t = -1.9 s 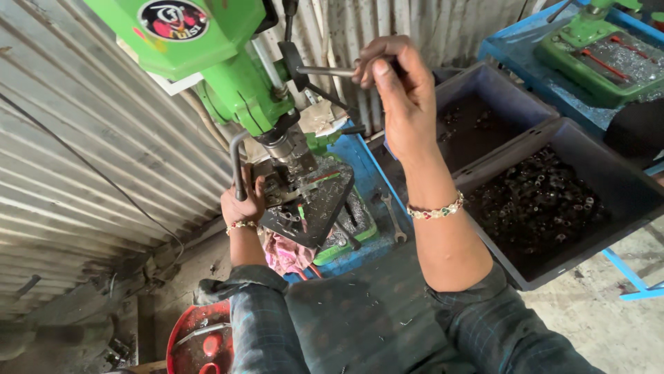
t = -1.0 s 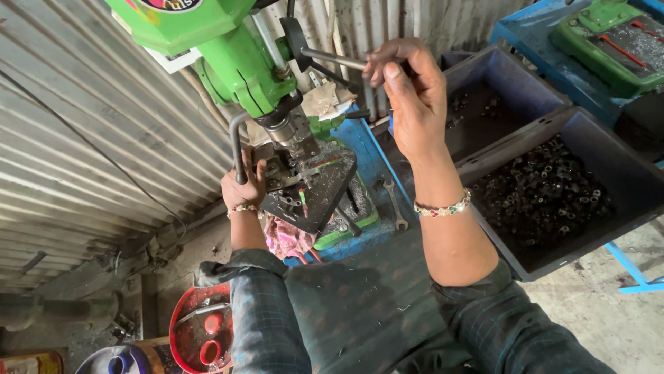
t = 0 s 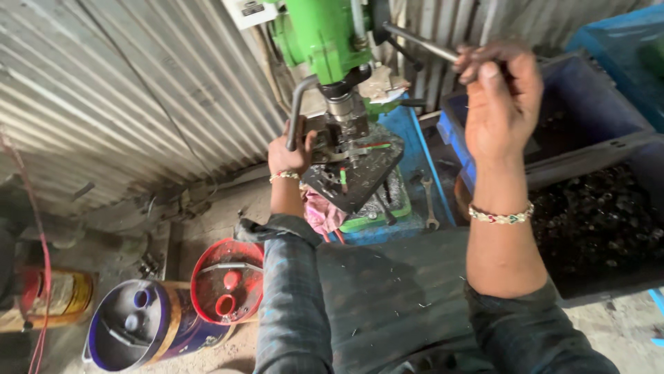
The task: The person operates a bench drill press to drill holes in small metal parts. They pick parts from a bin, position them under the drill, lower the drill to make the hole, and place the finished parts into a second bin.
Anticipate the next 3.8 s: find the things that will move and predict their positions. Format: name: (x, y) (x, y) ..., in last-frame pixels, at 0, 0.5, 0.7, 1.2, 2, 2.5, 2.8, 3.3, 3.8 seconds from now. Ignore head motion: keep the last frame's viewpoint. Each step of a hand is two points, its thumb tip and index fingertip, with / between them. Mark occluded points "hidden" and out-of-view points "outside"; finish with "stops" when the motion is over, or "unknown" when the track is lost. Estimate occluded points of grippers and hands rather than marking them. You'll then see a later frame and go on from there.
drill press feed handle: (425, 44) (426, 45) (429, 66) (411, 76) stops
small metal nut: hidden hidden hidden hidden hidden hidden (354, 157) (369, 148) (381, 136)
left hand: (313, 132)/(303, 116) (314, 130)/(305, 115) (311, 128)/(299, 113) (312, 144)/(284, 147) (323, 139)/(295, 145) stops
right hand: (486, 66)/(484, 58) (484, 75)/(480, 70) (477, 107)/(477, 93) (373, 143)/(375, 126) (351, 185)/(360, 163) (322, 183)/(327, 158) (347, 166)/(350, 146) (364, 159)/(362, 142) (373, 141)/(372, 131)

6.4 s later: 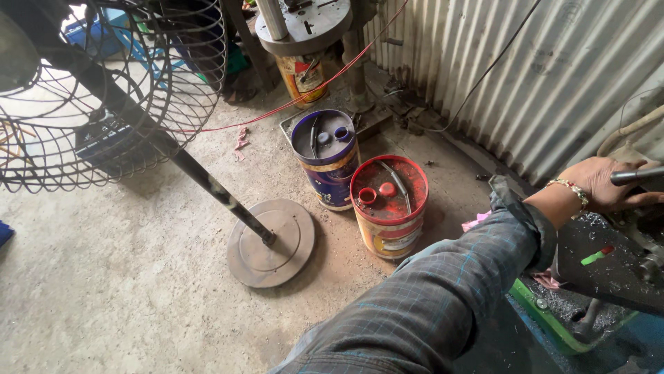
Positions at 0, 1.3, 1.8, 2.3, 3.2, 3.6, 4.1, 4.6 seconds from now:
metal toggle clamp: hidden hidden hidden (600, 225) (584, 210) (599, 201) stops
left hand: outside outside (646, 205)/(642, 193) (639, 199)/(636, 174) (595, 198)/(562, 161) (622, 205)/(583, 168) (620, 205)/(582, 167) (619, 205)/(576, 190)

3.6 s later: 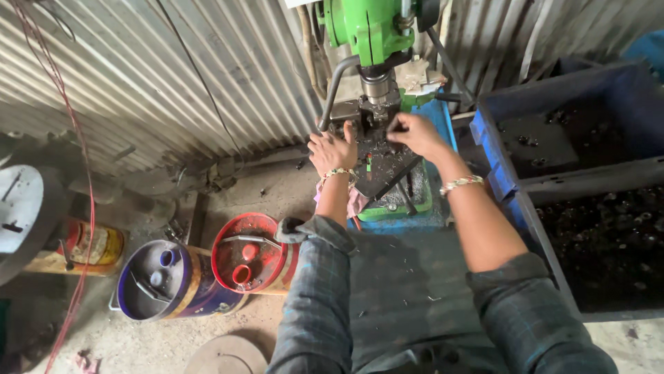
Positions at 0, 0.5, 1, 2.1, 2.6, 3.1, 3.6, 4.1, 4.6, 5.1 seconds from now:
drill press feed handle: (448, 62) (448, 62) (448, 62) (448, 62) (448, 62) (448, 62) (441, 55) (453, 46) (490, 30) (486, 34)
metal toggle clamp: (340, 130) (340, 131) (339, 130) (341, 129) (341, 130) (357, 139) stops
left hand: (349, 122)/(315, 121) (348, 123)/(314, 121) (348, 123)/(327, 134) (349, 122)/(328, 130) (349, 122)/(327, 133) (357, 119)/(339, 96) stops
right hand: (386, 137)/(389, 130) (422, 136)/(419, 130) (391, 141)/(386, 132) (375, 129)/(388, 119) (377, 127)/(395, 114) (534, 69)/(554, 64) outside (562, 31)/(552, 37) (567, 32)/(542, 42) (563, 46)/(537, 61)

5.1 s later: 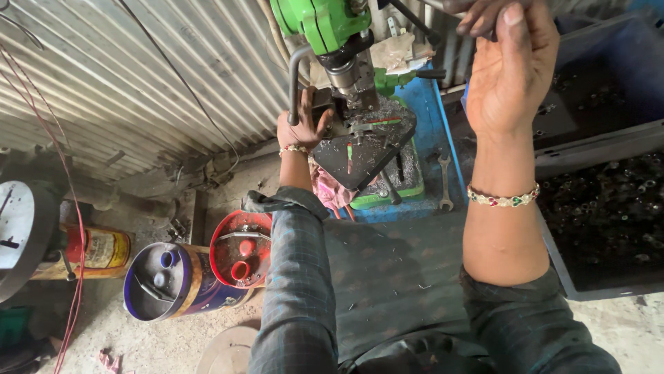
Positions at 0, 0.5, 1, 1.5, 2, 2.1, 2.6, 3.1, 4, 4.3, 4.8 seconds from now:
drill press feed handle: (441, 5) (432, 3) (432, 2) (426, 19) (416, 40) (416, 40) (416, 40) (416, 40) hidden hidden outside
metal toggle clamp: (338, 130) (337, 129) (340, 128) (341, 126) (315, 124) (312, 124) (311, 126) (310, 125) (320, 134) (322, 132) (315, 136)
small metal nut: hidden hidden hidden hidden (371, 113) (367, 107) (402, 125) hidden hidden hidden hidden
left hand: (332, 111)/(310, 87) (333, 108)/(311, 86) (333, 108)/(310, 85) (330, 103)/(302, 77) (317, 115)/(286, 122) (315, 116)/(282, 121) (316, 118)/(285, 124) (315, 117)/(287, 124) (313, 103)/(306, 114) (308, 105)/(302, 93) (312, 110)/(300, 95)
right hand: (517, 13)/(493, 32) (517, 16)/(495, 37) (521, 19)/(496, 42) (505, 55)/(488, 56) (364, 117)/(369, 100) (358, 109)/(364, 96) (399, 132)/(406, 118) (360, 128)/(363, 116) (507, 59)/(513, 61) unknown

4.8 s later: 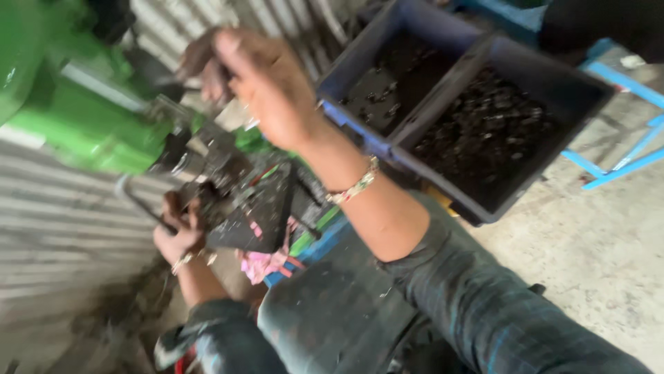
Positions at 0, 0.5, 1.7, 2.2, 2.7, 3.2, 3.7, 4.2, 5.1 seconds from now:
drill press feed handle: (171, 81) (180, 78) (185, 90) (190, 93) (210, 104) (235, 104) stops
metal toggle clamp: (213, 220) (215, 210) (219, 211) (218, 209) (218, 210) (215, 237) stops
small metal nut: hidden hidden hidden hidden hidden (254, 178) (300, 195) hidden hidden
left hand: (194, 199)/(174, 193) (197, 199)/(174, 191) (192, 198)/(172, 191) (197, 198)/(174, 191) (195, 195)/(168, 187) (247, 282)/(206, 298) (318, 294)/(285, 286) (322, 293)/(291, 285) (325, 280)/(298, 269)
right hand: (232, 38)/(198, 75) (237, 57)/(206, 98) (245, 84)/(234, 93) (256, 92)/(251, 91) (274, 110)/(267, 115) (263, 189)/(253, 166) (307, 209)/(305, 198) (452, 171)/(454, 151) (470, 162)/(452, 135)

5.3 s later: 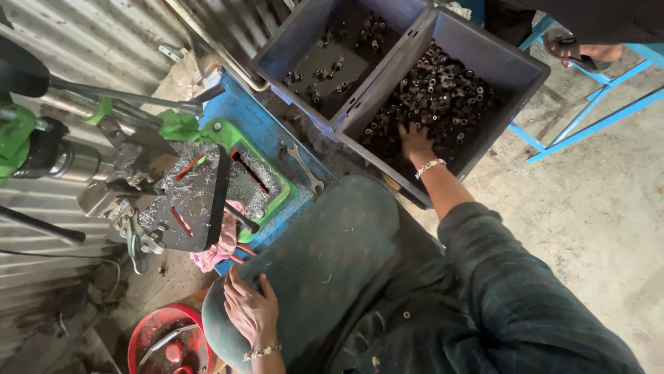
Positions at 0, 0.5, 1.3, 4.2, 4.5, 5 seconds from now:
handful of metal nuts: (413, 129) (413, 129) (405, 136) hidden (425, 128) (312, 98)
left hand: (262, 274)/(231, 266) (262, 277)/(232, 268) (262, 275)/(236, 265) (222, 191)/(208, 183) (236, 180)/(179, 177) (218, 184)/(141, 191)
right hand: (407, 144)/(397, 119) (399, 168)/(392, 127) (387, 169)/(381, 128) (359, 124)/(359, 117) (409, 117)/(408, 111) (291, 101)/(287, 90)

